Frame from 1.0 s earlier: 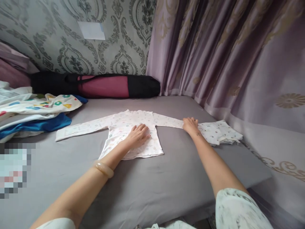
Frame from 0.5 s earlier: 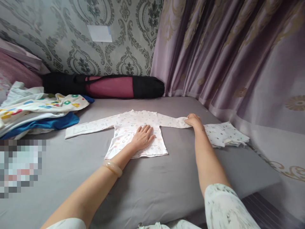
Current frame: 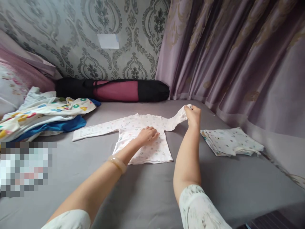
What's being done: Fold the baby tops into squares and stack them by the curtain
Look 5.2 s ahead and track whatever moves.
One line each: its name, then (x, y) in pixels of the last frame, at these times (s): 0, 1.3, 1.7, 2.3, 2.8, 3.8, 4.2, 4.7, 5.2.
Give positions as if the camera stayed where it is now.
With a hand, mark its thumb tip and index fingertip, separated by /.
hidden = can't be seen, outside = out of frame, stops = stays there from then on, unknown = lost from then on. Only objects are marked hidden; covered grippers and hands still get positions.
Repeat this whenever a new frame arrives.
left hand: (158, 134)/(156, 134) (166, 130)/(163, 118) unknown
right hand: (186, 106)/(184, 108) (173, 100)/(172, 102) (166, 101)/(166, 103) (142, 112)/(140, 114) (148, 110)/(144, 112) (147, 121)/(153, 116) (153, 119)/(159, 115) (148, 119)/(152, 114) (143, 120)/(147, 115)

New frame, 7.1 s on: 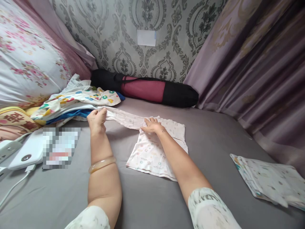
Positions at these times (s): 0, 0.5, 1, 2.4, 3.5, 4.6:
left hand: (106, 109)/(104, 110) (122, 98)/(120, 99) (151, 104)/(147, 107) (144, 126)/(147, 121) (157, 126)/(152, 121) (157, 126)/(149, 120)
right hand: (141, 128)/(145, 119) (138, 129)/(144, 118) (157, 121)/(156, 118) (178, 129)/(180, 122) (162, 129)/(165, 123) (175, 127)/(181, 125)

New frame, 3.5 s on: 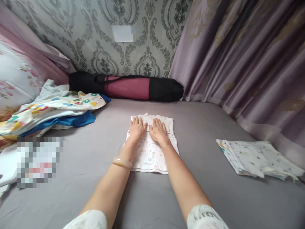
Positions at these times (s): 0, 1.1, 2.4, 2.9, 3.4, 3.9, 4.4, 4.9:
left hand: (146, 123)/(140, 118) (145, 123)/(138, 118) (139, 120)/(140, 117) (138, 119)/(139, 117) (126, 130)/(125, 131) (128, 133)/(127, 134) (129, 134)/(127, 133) (149, 156)/(151, 143)
right hand: (151, 125)/(154, 119) (163, 122)/(169, 119) (142, 122)/(142, 115) (155, 119)/(154, 111) (172, 136)/(173, 136) (173, 135)/(174, 133) (174, 138)/(176, 136) (150, 158)/(150, 145)

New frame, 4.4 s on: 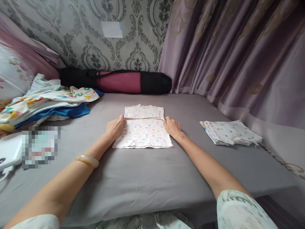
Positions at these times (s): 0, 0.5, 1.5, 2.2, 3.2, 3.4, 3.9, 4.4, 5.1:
white patterned long-sleeve baby top: (144, 126) (144, 125) (144, 126) (145, 120) (145, 114) stops
left hand: (124, 121)/(122, 122) (143, 136)/(145, 128) unknown
right hand: (165, 122)/(166, 121) (144, 138)/(143, 129) (172, 143)/(163, 144) (173, 133)/(165, 134) (165, 107)/(165, 109) (164, 105)/(165, 107) (164, 106)/(165, 108) (165, 109)/(166, 114) (165, 116)/(165, 116)

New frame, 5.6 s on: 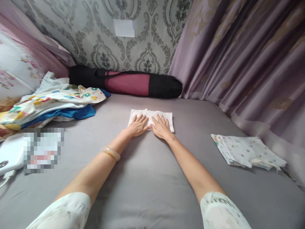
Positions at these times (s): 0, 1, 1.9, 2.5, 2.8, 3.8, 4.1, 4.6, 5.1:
left hand: (150, 127)/(148, 119) (150, 118)/(150, 114) (145, 116)/(140, 111) (140, 115)/(134, 111) (140, 115)/(134, 111) (133, 107)/(135, 109) (131, 107)/(134, 110) (128, 106)/(132, 111) (126, 105)/(130, 109)
right hand: (151, 125)/(152, 117) (151, 119)/(151, 113) (158, 118)/(161, 113) (163, 118)/(167, 114) (163, 118)/(167, 114) (153, 117)/(156, 113) (147, 116)/(150, 112) (140, 116)/(143, 112) (132, 117)/(135, 112)

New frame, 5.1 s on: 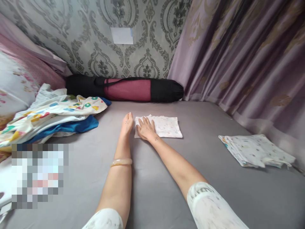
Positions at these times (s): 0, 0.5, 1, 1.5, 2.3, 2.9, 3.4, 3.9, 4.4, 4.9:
white patterned long-sleeve baby top: (158, 127) (158, 127) (156, 127) (156, 127) (157, 127) (155, 127) (156, 127) (161, 121) (162, 139) (161, 146)
left hand: (130, 113)/(134, 117) (128, 112)/(132, 115) (136, 112)/(139, 117) (144, 115)/(144, 115) (150, 123)/(149, 121) (143, 120)/(144, 119) unknown
right hand: (138, 125)/(139, 119) (130, 126)/(132, 120) (148, 122)/(151, 116) (158, 121)/(160, 116) (168, 120)/(168, 119) (174, 121)/(169, 118) (174, 120)/(170, 119) (183, 114)/(180, 113) (188, 142)/(181, 142) (189, 156)/(178, 153)

